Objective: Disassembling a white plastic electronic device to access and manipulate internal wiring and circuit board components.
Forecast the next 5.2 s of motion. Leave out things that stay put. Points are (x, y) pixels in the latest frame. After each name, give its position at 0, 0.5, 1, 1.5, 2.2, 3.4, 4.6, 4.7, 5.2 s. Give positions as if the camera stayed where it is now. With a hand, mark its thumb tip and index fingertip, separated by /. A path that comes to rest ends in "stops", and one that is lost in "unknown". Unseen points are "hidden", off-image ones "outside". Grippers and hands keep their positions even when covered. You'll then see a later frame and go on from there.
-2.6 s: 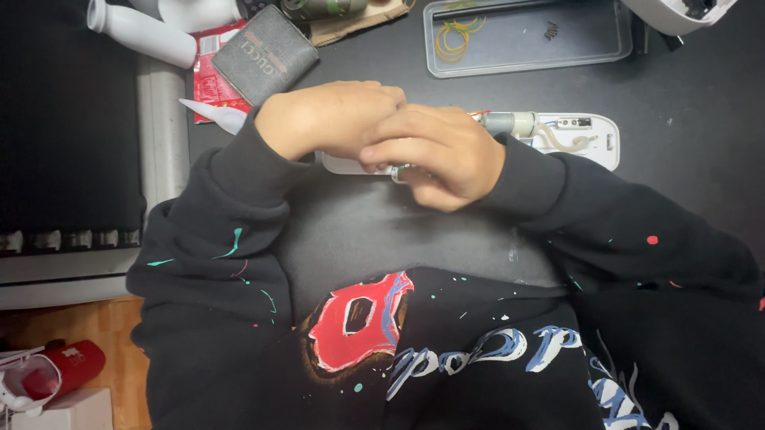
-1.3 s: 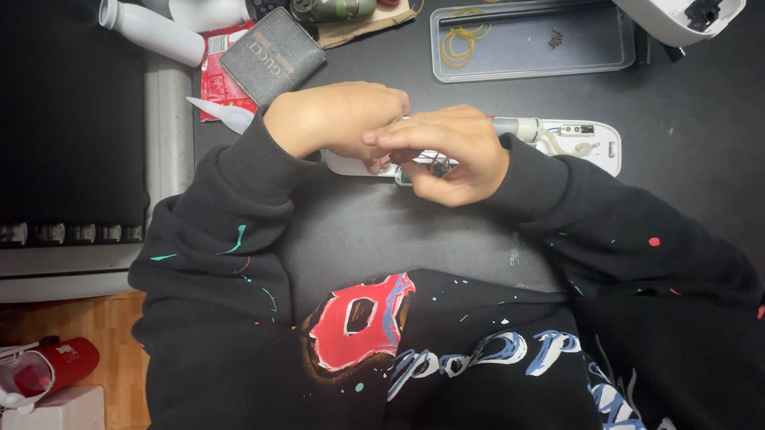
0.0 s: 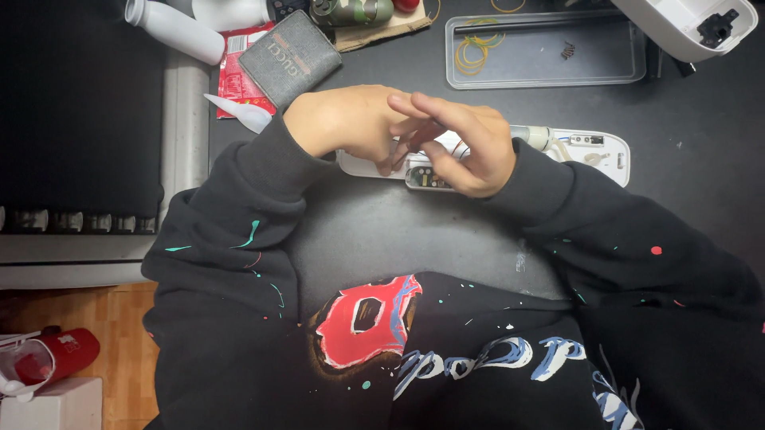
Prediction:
red-handled screwdriver: (410, 137) (421, 145) (419, 145) (418, 148) (420, 143) (419, 149) (479, 108) (489, 109) (526, 114)
thin blue wire: hidden hidden hidden hidden hidden hidden (418, 152) (419, 153) (404, 144)
left hand: (385, 165)/(395, 159) (384, 169)/(397, 151) (383, 170)/(394, 152) (382, 168)/(399, 147) (384, 170)/(401, 143) (384, 170)/(394, 162) (375, 128)/(390, 138) stops
right hand: (428, 133)/(419, 104) (412, 157)/(418, 120) (404, 151)/(416, 130) (408, 147)/(417, 130) (406, 151)/(417, 124) (424, 147)/(414, 129) (447, 71)/(433, 82) (429, 91)/(406, 100) (414, 141)/(424, 141)

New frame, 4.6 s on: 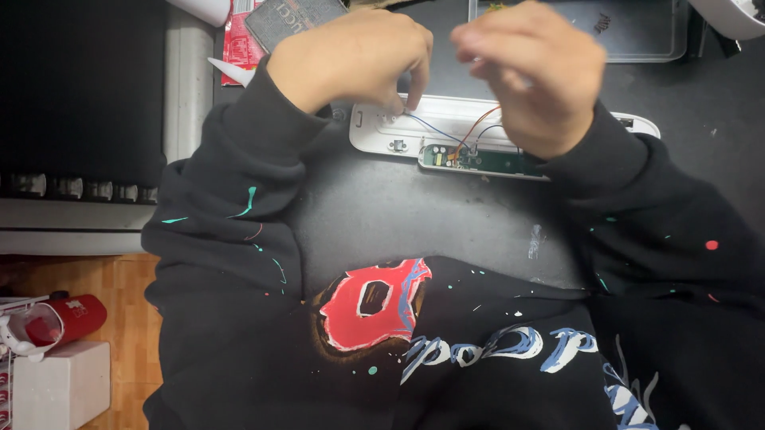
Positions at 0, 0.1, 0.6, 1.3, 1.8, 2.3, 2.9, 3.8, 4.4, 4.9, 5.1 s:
red-handled screwdriver: (512, 79) (522, 81) (555, 91) (588, 76) (604, 70) (607, 76) (603, 77) (568, 88) stops
thin blue wire: (435, 129) (435, 130) (420, 120) (451, 104) (450, 108) (444, 123) (443, 128) (430, 104) stops
left hand: (390, 101)/(405, 112) (395, 103)/(400, 109) (393, 102)/(400, 112) (391, 99)/(405, 106) (378, 96)/(397, 110) (388, 91)/(401, 111) (395, 94)/(405, 113) (392, 78)/(396, 85) (390, 84)/(396, 97) stops
right hand: (478, 36)/(463, 47) (454, 59)/(429, 69) (431, 117)/(442, 117) (455, 106)/(463, 107) (475, 101)/(477, 105) (469, 122)/(472, 124) (464, 124)/(470, 126) (447, 95)/(460, 96) (448, 93)/(471, 99) stops

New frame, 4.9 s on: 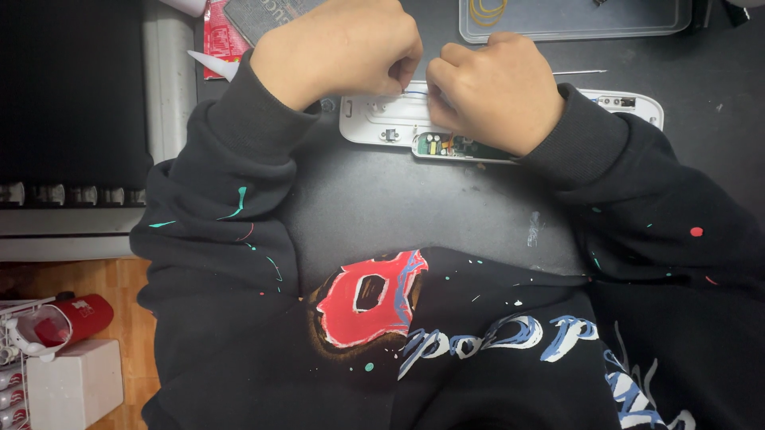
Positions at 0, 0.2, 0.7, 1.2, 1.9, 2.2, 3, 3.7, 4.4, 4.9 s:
red-handled screwdriver: (564, 73) (565, 74) (565, 77) (561, 78) (561, 79) (561, 79) (562, 81) (561, 84) (507, 75) (467, 69)
thin blue wire: (421, 93) (421, 92) (424, 89) (422, 92) (422, 92) (422, 92) (421, 93) (419, 96) (431, 95) (456, 115)
left hand: (380, 72)/(386, 87) (378, 76)/(388, 89) (385, 76)/(392, 91) (383, 78)/(387, 93) (384, 78)/(387, 88) (384, 75)/(387, 87) (383, 74)/(388, 85) (385, 77)/(386, 87) (402, 86)/(409, 92) (413, 70)/(417, 73)
right hand: (441, 80)/(463, 89) (440, 81)/(462, 87) (443, 79)/(455, 82) (444, 81)/(454, 84) (443, 82)/(452, 86) (444, 83)/(452, 86) (443, 82)/(453, 85) (441, 88)/(447, 90) (427, 95)/(445, 88) (422, 83)/(439, 85)

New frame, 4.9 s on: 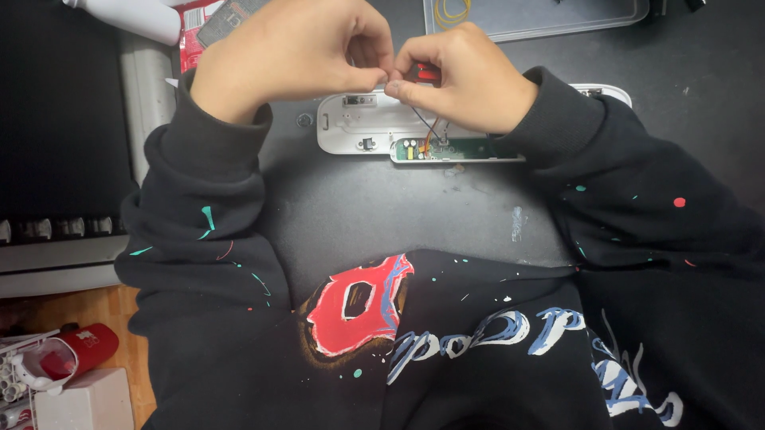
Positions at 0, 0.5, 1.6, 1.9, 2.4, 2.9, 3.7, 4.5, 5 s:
red-handled screwdriver: (429, 73) (431, 66) (426, 69) (425, 70) (425, 70) (435, 58) (436, 57) (413, 49) (384, 33)
thin blue wire: (422, 118) (424, 116) (420, 115) (410, 111) (408, 116) (402, 126) (401, 129) (406, 121) (406, 120)
left hand: (374, 79)/(379, 81) (378, 73)/(380, 70) (371, 74)/(363, 73) (362, 70)/(357, 73) (367, 83)/(349, 88) (360, 88)/(356, 103) (362, 97)/(360, 100) (375, 103)/(374, 99) (369, 102)/(375, 101)
right hand: (388, 90)/(404, 90) (386, 77)/(402, 80) (385, 86)/(394, 83) (386, 79)/(386, 71) (391, 76)/(387, 68) (396, 60)/(389, 53) (399, 60)/(388, 51) (402, 53)/(398, 15) (372, 44)/(376, 20)

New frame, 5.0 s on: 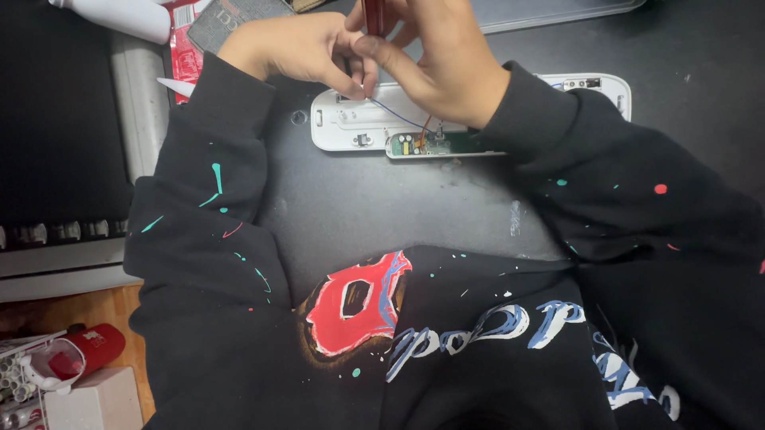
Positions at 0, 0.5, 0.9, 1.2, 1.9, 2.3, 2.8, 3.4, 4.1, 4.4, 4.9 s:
red-handled screwdriver: (374, 29) (380, 43) (374, 47) (369, 39) (367, 41) (372, 54) (378, 46) (374, 51) (379, 59) (373, 53) (383, 49)
left hand: (363, 99)/(368, 98) (361, 101)/(367, 96) (360, 102)/(364, 97) (358, 103)/(361, 98) (356, 100)/(364, 99) (357, 101)/(366, 98) (355, 102)/(357, 96) (360, 99)/(346, 89) (362, 99)/(343, 93) (355, 99)/(350, 85) (353, 98)/(355, 99)
right hand: (361, 40)/(365, 16) (365, 56)/outside (372, 51)/(368, 9) (375, 42)/outside (365, 51)/outside (373, 58)/(356, 10) (383, 47)/outside (368, 60)/(355, 13) (356, 71)/(358, 37) (367, 61)/(359, 12) (397, 57)/(369, 26)

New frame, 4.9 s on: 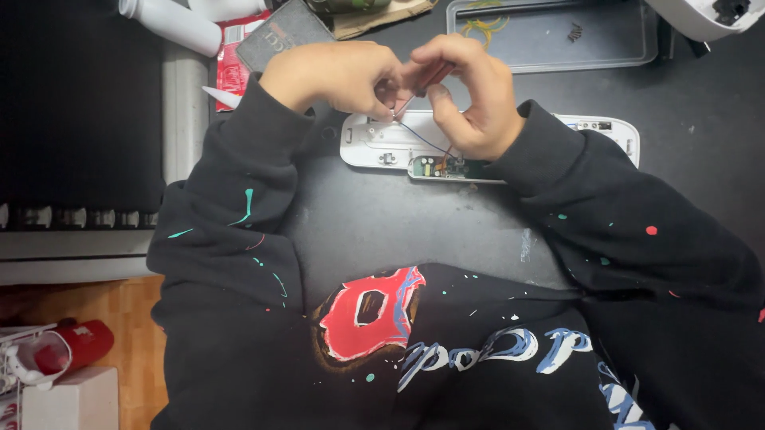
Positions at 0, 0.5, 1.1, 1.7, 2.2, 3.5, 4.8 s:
red-handled screwdriver: (427, 79) (414, 89) (416, 88) (415, 85) (416, 89) (429, 88) (432, 79)
right hand: (437, 86)/(418, 58) (425, 96)/(408, 65) (415, 94)/(409, 61) (427, 82)/(406, 53) (425, 85)/(406, 52) (402, 95)/(416, 70) (408, 87)/(421, 53)

